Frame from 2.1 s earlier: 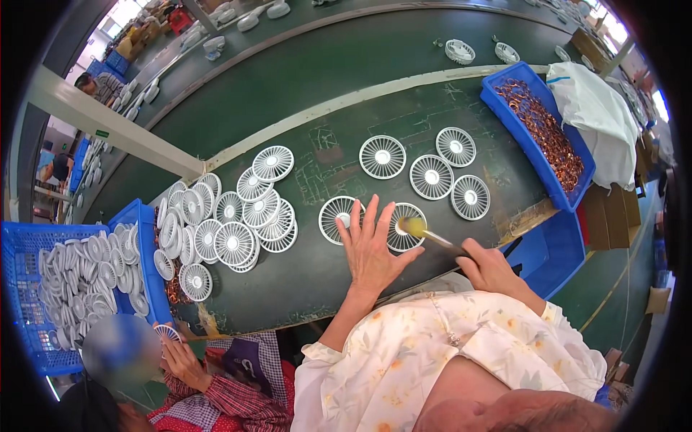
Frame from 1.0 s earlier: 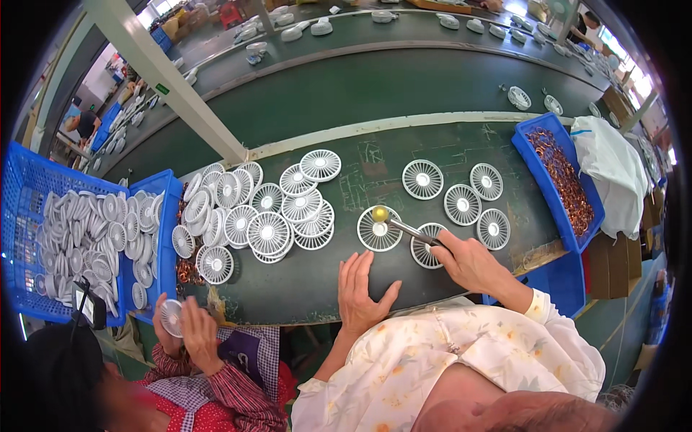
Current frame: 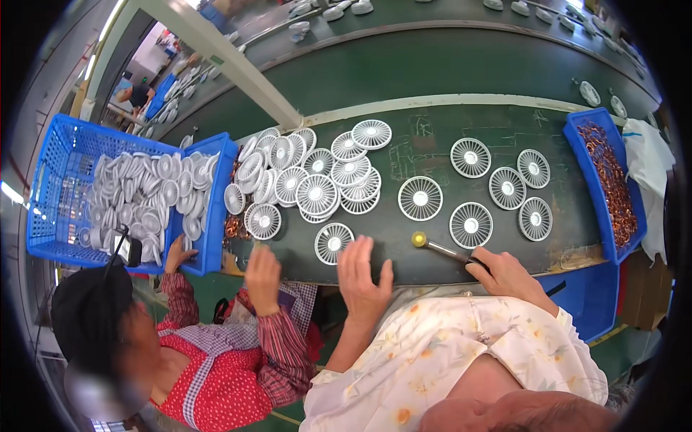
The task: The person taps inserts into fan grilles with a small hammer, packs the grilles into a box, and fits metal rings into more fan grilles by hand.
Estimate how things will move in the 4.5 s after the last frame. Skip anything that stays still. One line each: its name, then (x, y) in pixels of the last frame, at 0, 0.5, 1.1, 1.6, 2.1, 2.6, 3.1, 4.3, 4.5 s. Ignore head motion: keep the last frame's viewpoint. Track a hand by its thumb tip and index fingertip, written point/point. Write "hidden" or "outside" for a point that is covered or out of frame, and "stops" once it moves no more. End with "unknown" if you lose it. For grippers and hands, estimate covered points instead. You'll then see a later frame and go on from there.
small yellow-headed hammer: (447, 252) (499, 214) (468, 255) (467, 251) (576, 222) (566, 221) (565, 220) (567, 222) (548, 222)
white round fan grille: (334, 243) (432, 236) (439, 235) (438, 236) (419, 189) (473, 154) (516, 184) (502, 221) (503, 222)
left hand: (387, 262)/(368, 240) (439, 262)/(439, 238) (440, 270)/(414, 228) (444, 267)/(420, 223) (437, 210)/(422, 169) (474, 176)/(477, 135) (507, 207)/(522, 166) (476, 247)/(504, 203) (477, 250)/(510, 203)
right hand: (472, 265)/(479, 260) (508, 241)/(511, 241) (484, 270)/(493, 266) (487, 268)/(492, 265) (567, 249)/(562, 257) (563, 247)/(563, 254) (562, 246)/(562, 252) (563, 245)/(563, 254) (551, 252)/(551, 260)

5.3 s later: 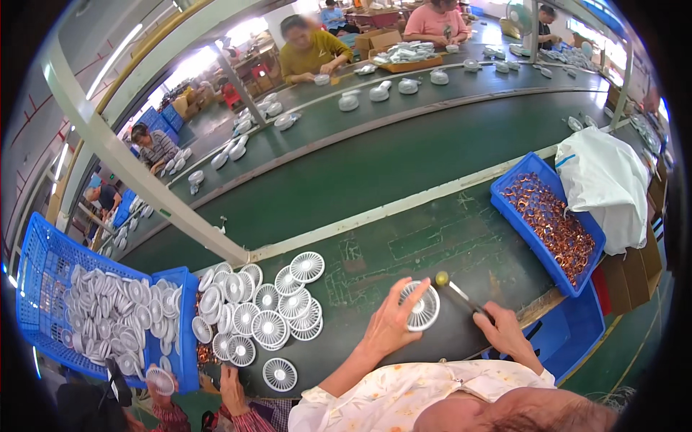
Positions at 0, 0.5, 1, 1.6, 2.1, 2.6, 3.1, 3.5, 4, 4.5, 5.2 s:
small yellow-headed hammer: (464, 296) (496, 255) (496, 256) (497, 241) (496, 244) (454, 298) (437, 305) (465, 269) (314, 364) (292, 376) (439, 299)
white round fan grille: (418, 306) (414, 149) (462, 151) stops
white round fan grille: (279, 374) (279, 374) (279, 374) (279, 374) (355, 353) (413, 291) (412, 293) (355, 329) (259, 400) (290, 385) (353, 348)
white round fan grille: hidden hidden hidden hidden hidden (278, 373) (278, 373) (278, 373) (278, 373) (274, 375) (401, 291)
left hand: (416, 328)/(428, 279) (421, 185)/(408, 144) (438, 177)/(415, 134) (378, 350)/(369, 338) (375, 360)/(351, 341) (425, 308)/(400, 269) (426, 310)/(399, 270) (382, 342)/(345, 315) (276, 402)/(245, 397) unknown
right hand: (479, 318)/(484, 317) (505, 276)/(514, 274) (505, 274)/(513, 273) (507, 262)/(517, 255) (507, 265)/(515, 258) (471, 324)/(470, 325) (457, 324)/(461, 326) (475, 295)/(474, 309) (347, 367)/(353, 362) (320, 377)/(330, 369) (448, 325)/(456, 328)

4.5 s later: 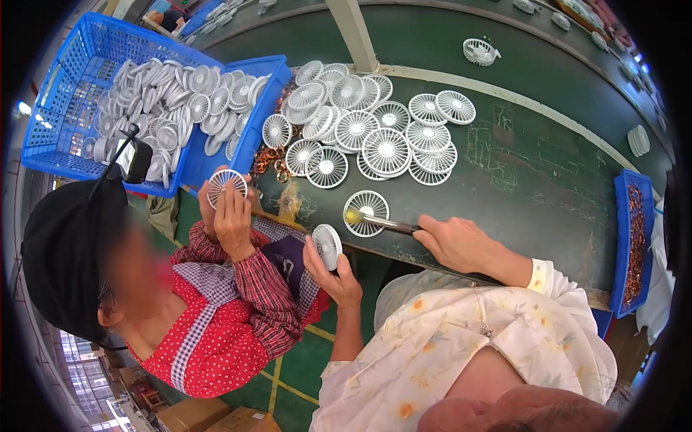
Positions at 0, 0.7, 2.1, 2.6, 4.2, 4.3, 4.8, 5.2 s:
small yellow-headed hammer: (384, 224) (574, 225) (603, 234) (607, 237) (601, 238) (607, 260) (641, 290) (638, 303)
white round fan grille: (410, 235) (551, 224) (583, 101) hidden hidden hidden hidden hidden
white round fan grille: (365, 213) (539, 193) hidden hidden hidden hidden hidden hidden
white round fan grille: (455, 106) (455, 106) (455, 106) (455, 106) (457, 91) (485, 101) (539, 220) (531, 224)
right hand: (421, 237)/(430, 234) (558, 255)/(556, 263) (591, 257)/(595, 260) (596, 259)/(601, 262) (586, 261)/(593, 264) (589, 282)/(596, 286) (628, 300)/(632, 306) (613, 268)/(631, 262)

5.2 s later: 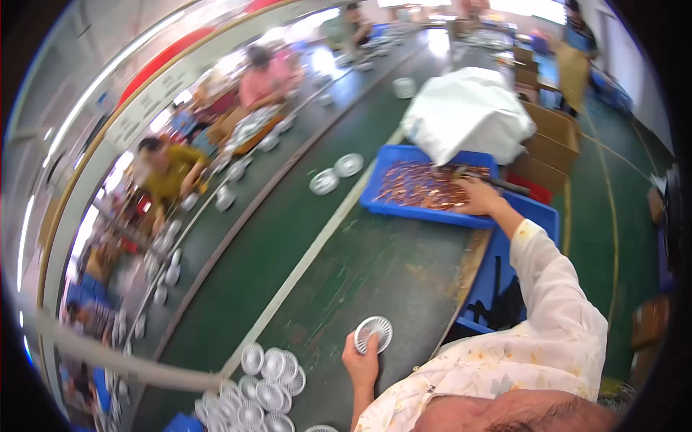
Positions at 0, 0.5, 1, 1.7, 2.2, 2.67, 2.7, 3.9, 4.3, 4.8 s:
white round fan grille: (373, 335) (369, 334) (360, 336) (332, 345) (332, 340) (343, 339) (345, 339) (375, 338) (377, 328) (370, 329)
handful of copper rings: hidden hidden (460, 203) (380, 334) stops
copper ring: hidden hidden hidden hidden (414, 324) (388, 317) (387, 318) (380, 338) (383, 329) (378, 333)
left hand: (374, 334)/(367, 330) (379, 327)/(372, 323) (369, 330)/(363, 327) (340, 341)/(339, 340) (339, 341)/(339, 337) (353, 343)/(348, 337) (353, 342)/(348, 336) (368, 338)/(377, 333) (380, 331)/(375, 321) (379, 338)/(372, 329)
right hand: (454, 213)/(454, 182) (438, 197)/(441, 193) (444, 182)/(444, 185) (378, 324)/(365, 316) (422, 330)/(419, 324) (392, 322)/(382, 313) (392, 323)/(381, 315) (388, 345)/(379, 340) (380, 325)/(372, 323) (376, 333)/(366, 329)

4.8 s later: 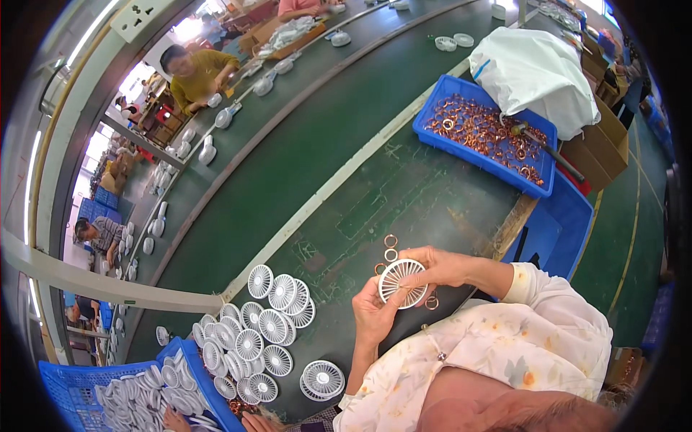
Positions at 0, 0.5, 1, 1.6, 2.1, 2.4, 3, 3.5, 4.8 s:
white round fan grille: (403, 283) (382, 277) (393, 289) (404, 288) (383, 230) (395, 149) stops
white round fan grille: (282, 292) (282, 292) (282, 292) (282, 292) (282, 292) (282, 292) (289, 288) (297, 286) (362, 283)
copper ring: (403, 283) (385, 276) (398, 285) (409, 284) hidden hidden hidden hidden hidden
copper ring: hidden hidden hidden hidden hidden hidden (397, 231) (408, 253) (366, 283)
left hand: (403, 289)/(397, 276) (384, 279)/(383, 271) (384, 284)/(392, 272) (409, 289)/(404, 275) (384, 273)/(357, 256) (341, 293)/(315, 280) (322, 291)/(299, 285) (301, 289)/(271, 294) (367, 290)/(357, 276)
right hand: (403, 283)/(391, 275) (398, 280)/(386, 262) (406, 292)/(397, 284) (408, 278)/(402, 270) (386, 231)/(385, 225) (399, 166)/(395, 149) (402, 236)/(404, 232) (408, 252)/(403, 250) (373, 289)/(365, 278)

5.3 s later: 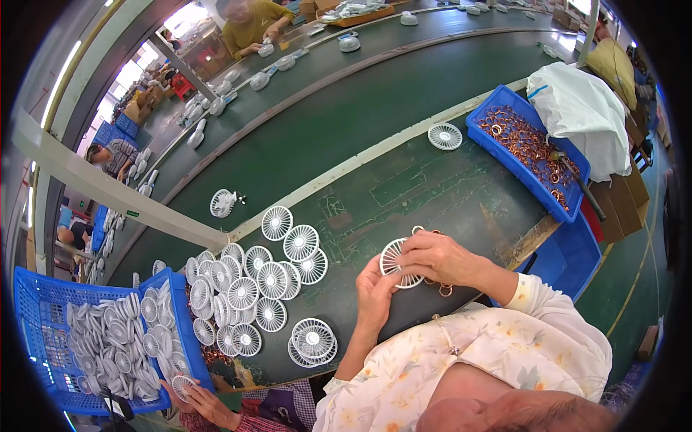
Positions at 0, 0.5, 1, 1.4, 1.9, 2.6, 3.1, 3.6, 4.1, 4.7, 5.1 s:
white round fan grille: (403, 262) (418, 258) (417, 259) (398, 238) (393, 172) stops
white round fan grille: (277, 222) (277, 222) (277, 222) (277, 222) (277, 222) (275, 220) (343, 223) (374, 267) (384, 264) (394, 259) (407, 272)
copper ring: (402, 262) (416, 259) (415, 261) hidden hidden hidden hidden hidden hidden hidden hidden
copper ring: hidden hidden hidden hidden hidden (416, 225) (412, 230) (417, 259) (390, 264) (395, 260) (406, 270)
left hand: (395, 270)/(396, 251) (413, 262)/(409, 245) (413, 267)/(409, 249) (396, 251)/(381, 233) (329, 238)/(293, 230) (281, 214)/(255, 216) (337, 222)/(330, 218) (368, 265)/(366, 259) (376, 268)/(379, 259) (392, 271)/(389, 257) (396, 272)/(395, 265)
right hand: (406, 271)/(403, 264) (417, 251)/(408, 245) (412, 257)/(409, 253) (397, 234)/(396, 231) (401, 194)/(395, 180) (414, 233)/(417, 223) (419, 231)/(418, 231) (414, 256)/(406, 253) (399, 269)/(394, 256) (401, 268)/(396, 256) (405, 277)/(399, 259)

